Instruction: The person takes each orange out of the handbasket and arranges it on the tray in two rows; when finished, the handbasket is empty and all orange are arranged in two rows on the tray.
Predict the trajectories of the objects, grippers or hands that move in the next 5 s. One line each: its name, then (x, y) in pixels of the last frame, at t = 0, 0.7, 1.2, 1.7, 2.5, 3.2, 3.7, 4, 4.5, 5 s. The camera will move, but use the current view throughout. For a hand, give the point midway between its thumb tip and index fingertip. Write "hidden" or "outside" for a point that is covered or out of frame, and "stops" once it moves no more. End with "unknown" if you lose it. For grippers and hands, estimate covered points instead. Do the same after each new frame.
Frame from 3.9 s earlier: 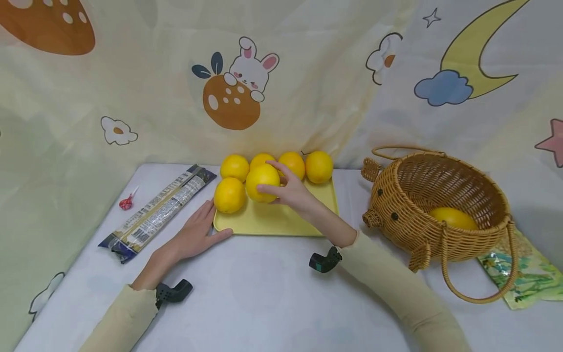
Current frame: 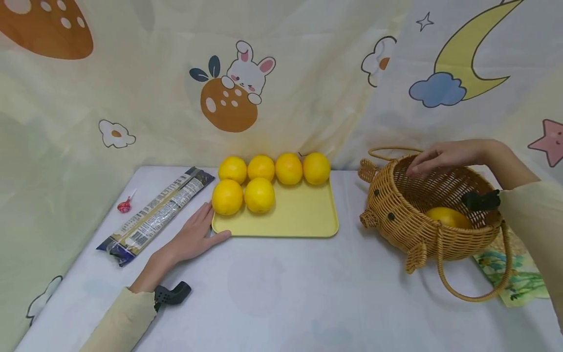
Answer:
yellow orange: (448, 219) (448, 219) (448, 219) hidden hidden hidden hidden (417, 191) (439, 152) (373, 172)
right hand: (414, 171) (417, 203) (414, 207) (403, 210) (407, 225) (397, 210) (394, 206) (412, 179) (452, 134) (387, 151)

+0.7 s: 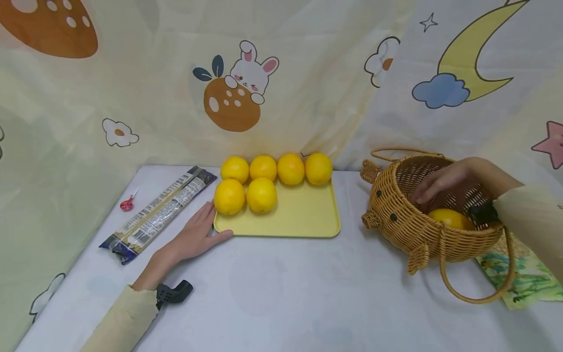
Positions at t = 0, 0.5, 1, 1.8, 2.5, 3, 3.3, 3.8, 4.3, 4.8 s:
yellow orange: (449, 220) (449, 220) hidden hidden hidden hidden (420, 191) (443, 152) (377, 172) (326, 191)
right hand: (419, 204) (417, 208) (405, 211) (409, 226) (399, 211) (397, 207) (414, 180) (456, 134) (390, 151) (332, 176)

